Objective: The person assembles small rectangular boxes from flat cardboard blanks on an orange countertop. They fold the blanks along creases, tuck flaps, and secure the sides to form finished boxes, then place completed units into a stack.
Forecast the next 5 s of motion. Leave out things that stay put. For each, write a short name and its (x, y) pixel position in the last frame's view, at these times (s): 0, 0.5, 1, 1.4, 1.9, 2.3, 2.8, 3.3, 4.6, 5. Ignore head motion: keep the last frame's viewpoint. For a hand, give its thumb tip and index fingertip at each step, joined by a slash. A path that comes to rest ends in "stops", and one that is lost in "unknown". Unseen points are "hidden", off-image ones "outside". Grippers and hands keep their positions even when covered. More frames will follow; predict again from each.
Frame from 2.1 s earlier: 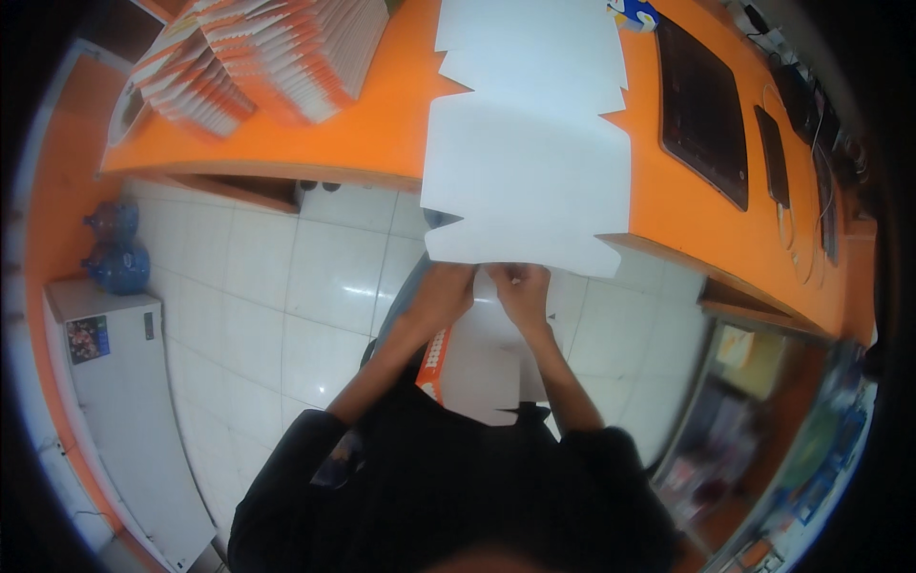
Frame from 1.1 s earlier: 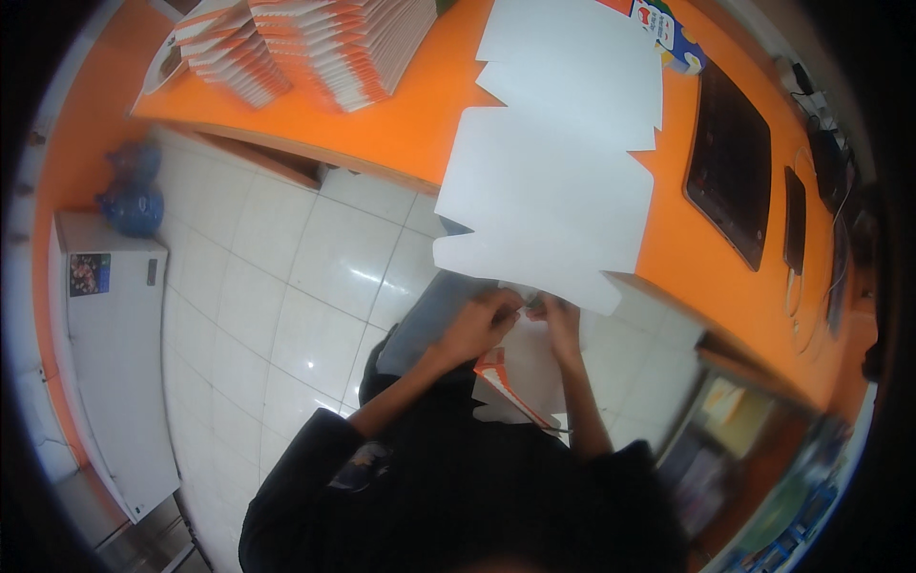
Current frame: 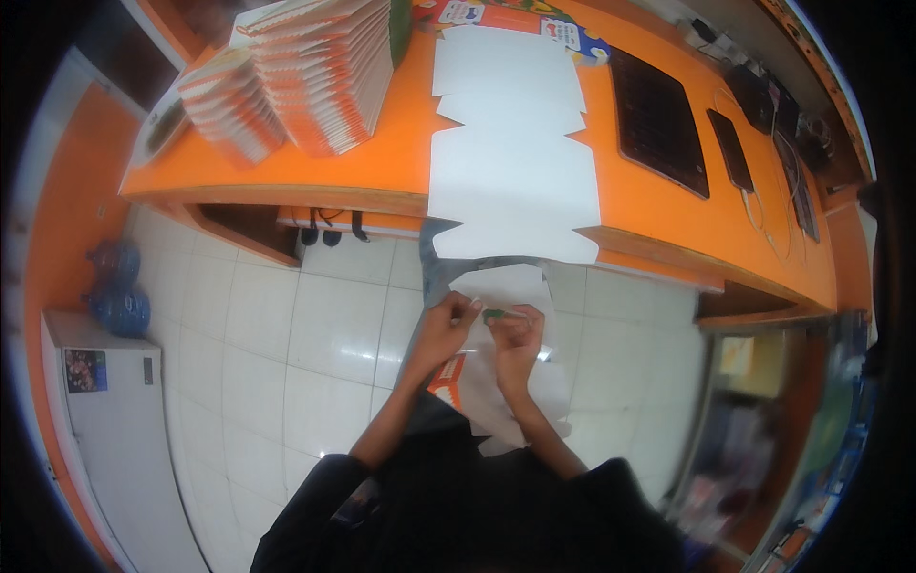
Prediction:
orange, yellow and green cardboard box: (477, 372) (483, 388) (491, 392) (497, 381) (485, 385) (495, 387) (496, 389) (480, 399) (523, 303) (454, 292)
left hand: (478, 304)/(470, 312) (495, 309)/(492, 307) (494, 315)/(492, 307) (483, 316)/(479, 309) (483, 311)/(480, 305) (491, 315)/(487, 311) (501, 336)/(499, 328) (491, 330)/(492, 329) (534, 340)/(514, 320) (525, 339)/(514, 321)
right hand: (494, 322)/(517, 305) (505, 323)/(533, 318) (495, 321)/(503, 317) (502, 309)/(496, 311) (488, 323)/(493, 316) (500, 328)/(499, 322) (506, 327)/(506, 324) (473, 349)/(465, 352) (561, 332)/(563, 319) (507, 348)/(523, 331)

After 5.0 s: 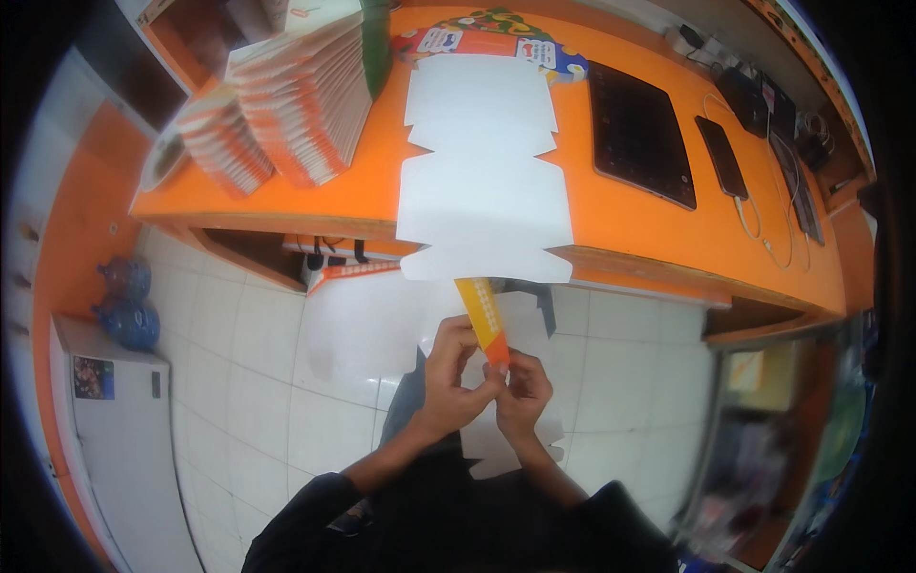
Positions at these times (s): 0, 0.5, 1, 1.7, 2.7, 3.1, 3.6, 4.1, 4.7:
orange, yellow and green cardboard box: (432, 315) (435, 314) (433, 331) (428, 318) (447, 340) (463, 335) (437, 329) (466, 347) (454, 356)
left hand: (501, 361)/(488, 343) (469, 340)/(461, 327) (484, 354)/(480, 342) (482, 351)/(483, 340) (485, 362)/(497, 346) (490, 386)/(497, 355) (450, 347)/(451, 338) (484, 366)/(485, 353) (469, 346)/(474, 339)
right hand: (488, 371)/(503, 354) (503, 358)/(507, 346) (492, 355)/(497, 344) (494, 360)/(494, 350) (493, 358)/(504, 318) (515, 352)/(528, 321) (484, 358)/(490, 336) (509, 349)/(512, 341) (487, 357)/(489, 348)

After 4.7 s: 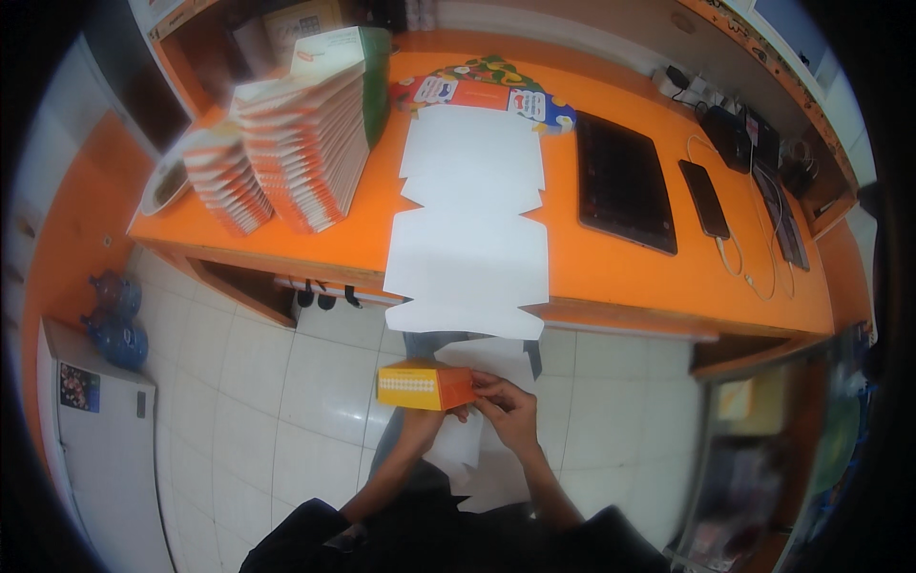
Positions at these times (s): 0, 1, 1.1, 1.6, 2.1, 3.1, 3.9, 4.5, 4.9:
orange, yellow and green cardboard box: (441, 398) (436, 368) (437, 371) (448, 374) (462, 371) (474, 372) (444, 390) stops
left hand: (456, 389)/(461, 382) (474, 394)/(472, 381) (477, 394)/(473, 380) (480, 395)/(478, 384) (479, 404)/(482, 388) (493, 414)/(497, 401) (475, 405)/(470, 390) stops
right hand: (474, 399)/(476, 391) (483, 394)/(483, 388) (486, 394)/(486, 389) (493, 405)/(493, 395) (489, 411)/(495, 399) (497, 400)/(510, 384) (487, 398)/(488, 390) (482, 402)/(479, 396) (482, 403)/(482, 396)

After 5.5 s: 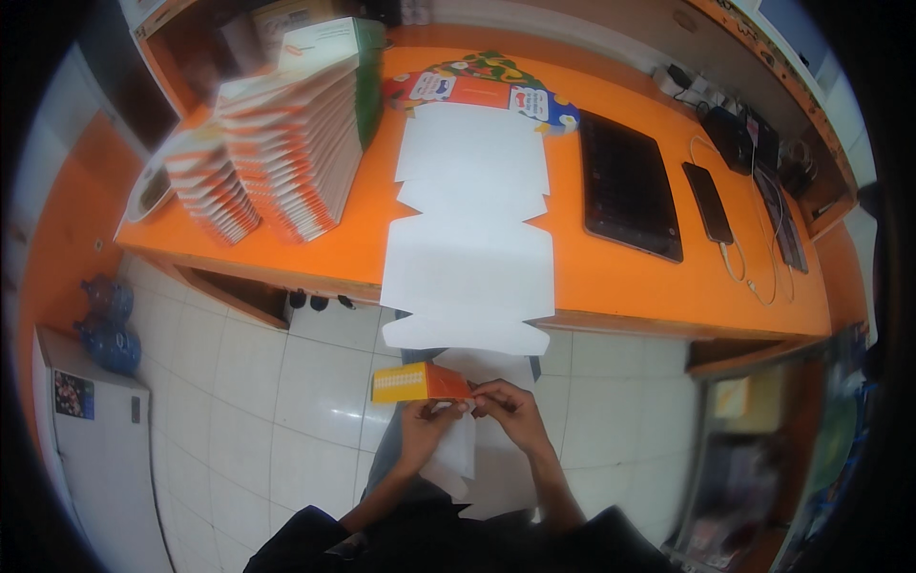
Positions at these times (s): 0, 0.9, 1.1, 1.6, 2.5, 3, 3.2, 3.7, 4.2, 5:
orange, yellow and green cardboard box: (429, 393) (436, 392) (454, 383) (462, 376) (441, 389) (484, 374) (480, 375) (456, 372) (474, 378) (416, 376)
left hand: (461, 407)/(458, 390) (461, 419)/(461, 406) (462, 418)/(464, 402) (469, 408)/(467, 393) (482, 421)/(471, 395) (483, 436)/(495, 405) (475, 428)/(484, 413) (479, 407)/(479, 390) (487, 437)/(495, 414) (467, 408)/(464, 404)
right hand: (477, 400)/(471, 393) (478, 419)/(479, 413) (475, 427)/(479, 418) (478, 410)/(481, 399) (464, 430)/(476, 382) (506, 388)/(508, 372) (501, 391)/(501, 374) (465, 427)/(490, 381) (497, 405)/(500, 388) (481, 407)/(485, 408)

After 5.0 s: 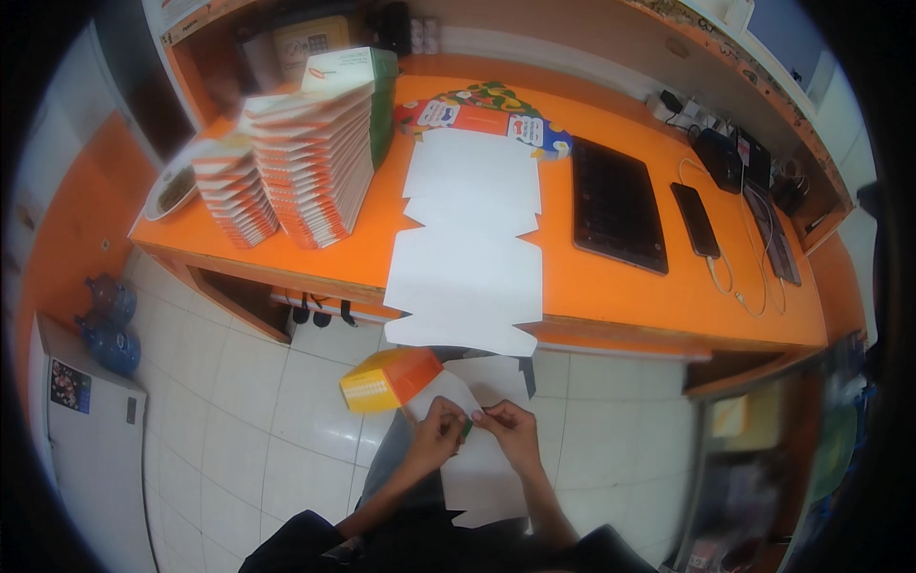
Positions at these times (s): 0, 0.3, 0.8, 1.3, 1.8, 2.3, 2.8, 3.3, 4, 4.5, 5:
orange, yellow and green cardboard box: (415, 384) (411, 386) (405, 412) (401, 401) (401, 401) (408, 386) (409, 413) (399, 395) (415, 391) (419, 383) (454, 386)
left hand: (463, 417)/(460, 413) (460, 414)/(462, 410) (478, 424)/(465, 401) (467, 420)/(455, 398) (467, 420)/(458, 409) (462, 421)/(458, 411) (468, 420)/(461, 404) (457, 420)/(451, 411) (465, 424)/(449, 397) (463, 423)/(446, 396) (467, 433)/(460, 403)
right hand: (477, 416)/(481, 417) (473, 415)/(476, 414) (474, 409)/(474, 406) (473, 411)/(474, 408) (479, 419)/(475, 411) (474, 428)/(473, 414) (481, 420)/(478, 410) (468, 428)/(471, 417) (467, 432)/(478, 417) (464, 429)/(474, 400) (497, 413)/(497, 410)

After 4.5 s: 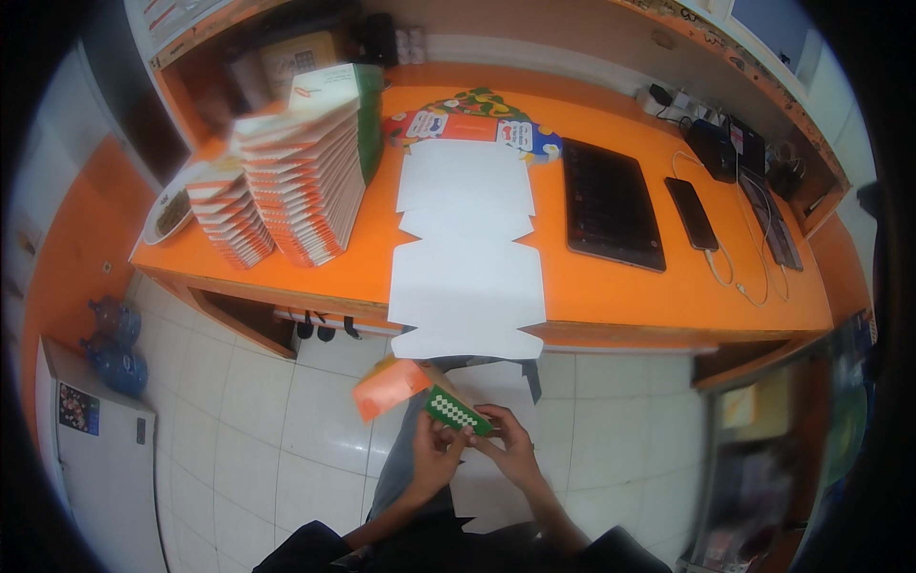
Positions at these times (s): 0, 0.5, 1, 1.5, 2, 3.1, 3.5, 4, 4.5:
orange, yellow and green cardboard box: (422, 394) (457, 395) (456, 396) (494, 384) (490, 382) (458, 331) (468, 334) (636, 277) (517, 220)
flat white-backed cardboard blank: (465, 245) (465, 245) (465, 245) (465, 245) (465, 245) (465, 245) (465, 245) (471, 223) (379, 328)
left hand: (467, 431)/(449, 405) (472, 441)/(464, 412) (458, 443)/(458, 432) (472, 456)/(480, 434) (449, 450)/(453, 429) (437, 440)/(441, 423) (454, 451)/(463, 429) (462, 323)/(485, 294) (305, 400)/(305, 392)
right hand: (469, 437)/(478, 407) (502, 419)/(502, 417) (483, 431)/(488, 413) (499, 430)/(523, 389) (505, 439)/(528, 403) (470, 444)/(477, 391) (492, 424)/(493, 401) (607, 376)/(633, 347) (531, 302)/(540, 255)

